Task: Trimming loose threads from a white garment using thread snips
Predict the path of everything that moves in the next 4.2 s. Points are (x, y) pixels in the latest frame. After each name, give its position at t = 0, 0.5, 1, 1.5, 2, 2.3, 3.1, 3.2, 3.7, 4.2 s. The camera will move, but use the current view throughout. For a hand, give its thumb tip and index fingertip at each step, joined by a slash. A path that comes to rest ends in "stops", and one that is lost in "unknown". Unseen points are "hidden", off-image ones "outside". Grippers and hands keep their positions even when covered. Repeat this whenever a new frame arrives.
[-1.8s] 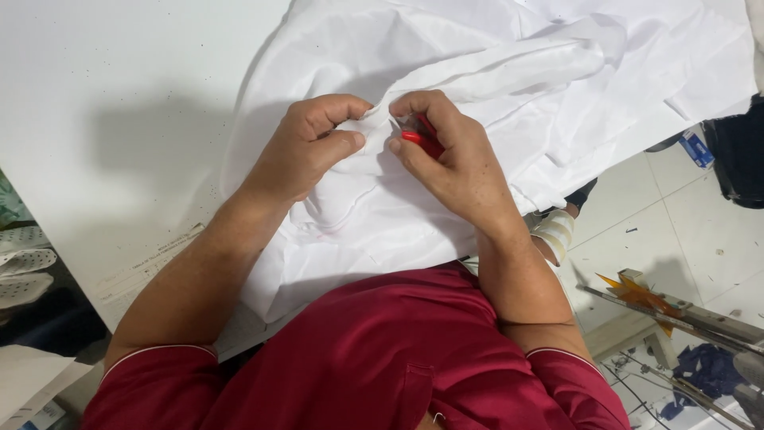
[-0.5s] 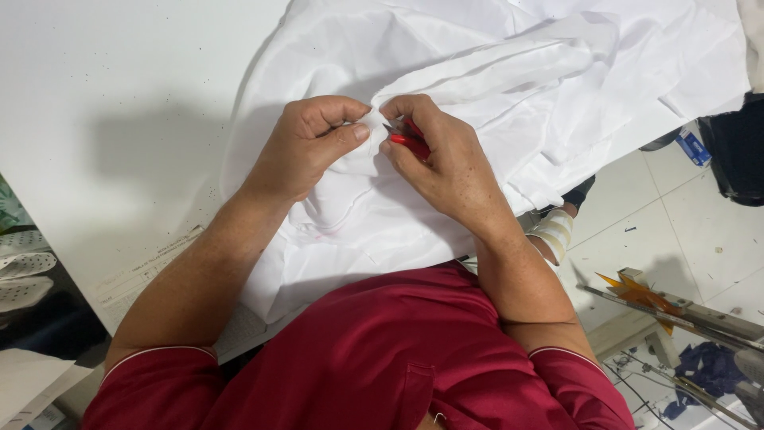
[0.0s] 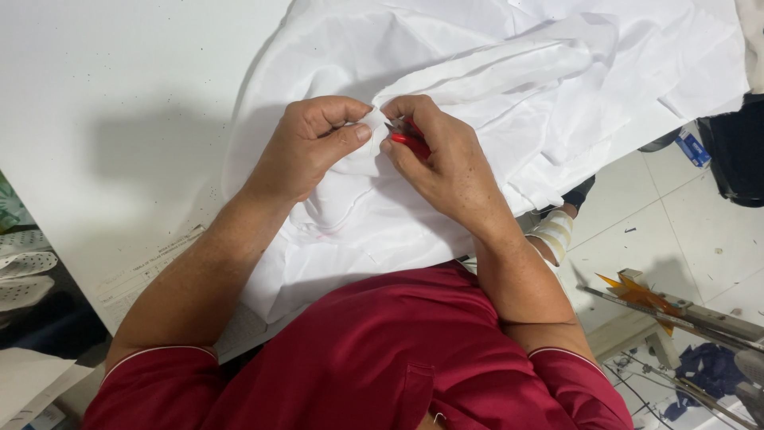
white garment: (457, 118) (457, 119) (456, 118) (456, 119) (437, 114) (447, 100) (471, 118) (473, 115) (457, 118) (455, 122)
red thread snips: (407, 137) (404, 135) (397, 134) (408, 158) outside (502, 12) (475, 108) (479, 134) (492, 116) (483, 119)
left hand: (379, 126)/(389, 124) (367, 134)/(371, 140) (369, 137)/(371, 144) (367, 121)/(373, 125) (351, 100)/(357, 99) (353, 120)/(364, 106) (301, 126)/(320, 127) (303, 122)/(328, 120) (333, 129)/(344, 126) (368, 127)/(367, 135)
right hand: (391, 143)/(389, 117) (391, 150)/(390, 105) (396, 143)/(386, 100) (378, 140)/(376, 142) (444, 41)/(435, 45) outside (442, 119)/(428, 87) (429, 166)/(425, 83) (452, 112)/(451, 123) (451, 100)/(460, 125)

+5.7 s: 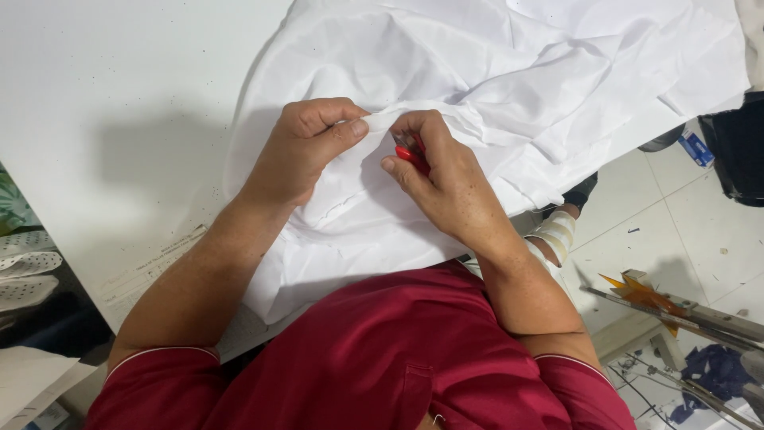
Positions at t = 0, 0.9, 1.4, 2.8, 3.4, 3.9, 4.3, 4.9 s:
red thread snips: (411, 150) (402, 145) (399, 144) (400, 147) (400, 147) (421, 139) (424, 131) (405, 144)
left hand: (376, 119)/(383, 137) (370, 115)/(371, 143) (377, 118)/(377, 138) (366, 126)/(365, 149) (368, 125)/(367, 149) (367, 121)/(380, 135) (361, 127)/(370, 121) (365, 117)/(372, 124)
right hand: (389, 160)/(399, 135) (379, 151)/(389, 119) (378, 152)/(389, 124) (382, 154)/(387, 130) (378, 153)/(386, 128) (396, 139)/(411, 66) (403, 127)/(404, 125) (383, 149)/(396, 121)

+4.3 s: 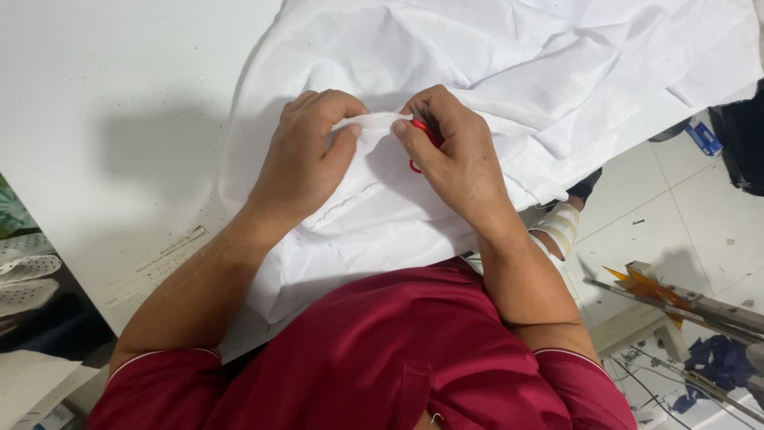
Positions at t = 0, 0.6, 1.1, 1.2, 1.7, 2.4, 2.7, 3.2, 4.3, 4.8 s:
red thread snips: (424, 129) (404, 143) (396, 141) (397, 140) (397, 139) (397, 140) (396, 140) (401, 143) (432, 110) (398, 142)
left hand: (358, 126)/(367, 119) (362, 116)/(369, 123) (363, 116)/(370, 126) (363, 115)/(370, 128) (363, 116)/(371, 128) (362, 114)/(370, 128) (363, 115)/(371, 129) (371, 117)/(377, 133) (365, 118)/(369, 132) (360, 108)/(367, 129)
right hand: (401, 125)/(402, 123) (382, 149)/(394, 119) (376, 149)/(389, 120) (377, 150)/(388, 119) (376, 147)/(386, 119) (376, 151)/(386, 120) (375, 149)/(385, 121) (373, 154)/(381, 115) (413, 106)/(412, 101) (377, 149)/(387, 123)

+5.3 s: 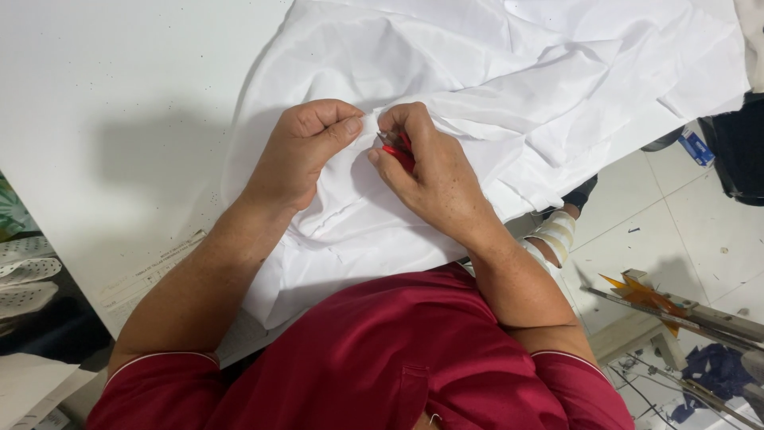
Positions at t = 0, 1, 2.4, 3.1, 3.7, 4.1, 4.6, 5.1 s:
right hand: (379, 153)/(387, 131) (379, 152)/(388, 129) (377, 151)/(385, 131) (387, 149)/(387, 117) stops

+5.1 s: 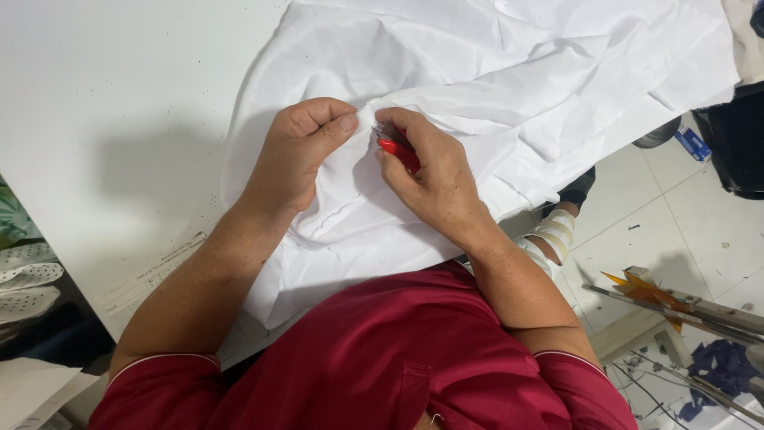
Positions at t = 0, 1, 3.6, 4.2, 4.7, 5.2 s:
white garment: (457, 119) (457, 119) (438, 110) (457, 126) (450, 131) (446, 132)
red thread snips: (396, 146) (390, 142) hidden (487, 121) (459, 116) (400, 171)
left hand: (356, 113)/(364, 129) (365, 116)/(373, 129) (311, 115)/(331, 122) (351, 138)/(347, 152) (359, 140)/(356, 154) (359, 140)/(360, 152)
right hand: (383, 149)/(380, 113) (381, 144)/(376, 115) outside (445, 123)/(447, 127) (431, 113)/(430, 118) (386, 182)/(389, 162)

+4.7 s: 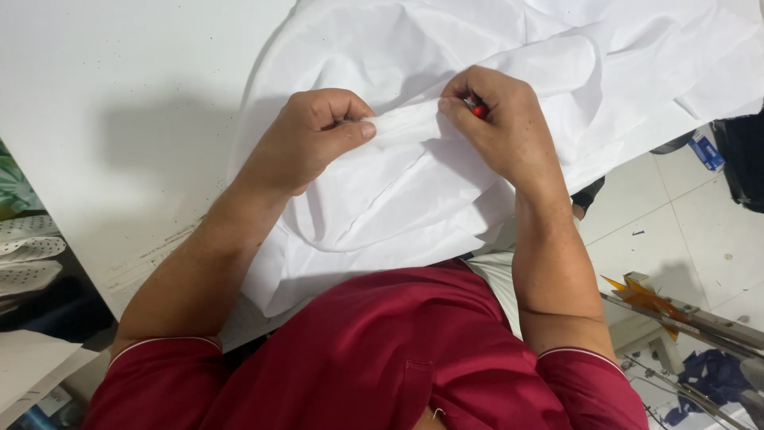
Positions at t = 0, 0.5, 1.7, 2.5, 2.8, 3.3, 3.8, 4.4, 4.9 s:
red thread snips: (477, 107) (413, 161) (411, 161) (411, 160) stops
right hand: (449, 102)/(448, 108) (398, 171)/(402, 151) (393, 165)/(394, 140) (395, 162)/(394, 139) (393, 162)/(393, 140) (386, 166)/(394, 139) (396, 162)/(403, 137) stops

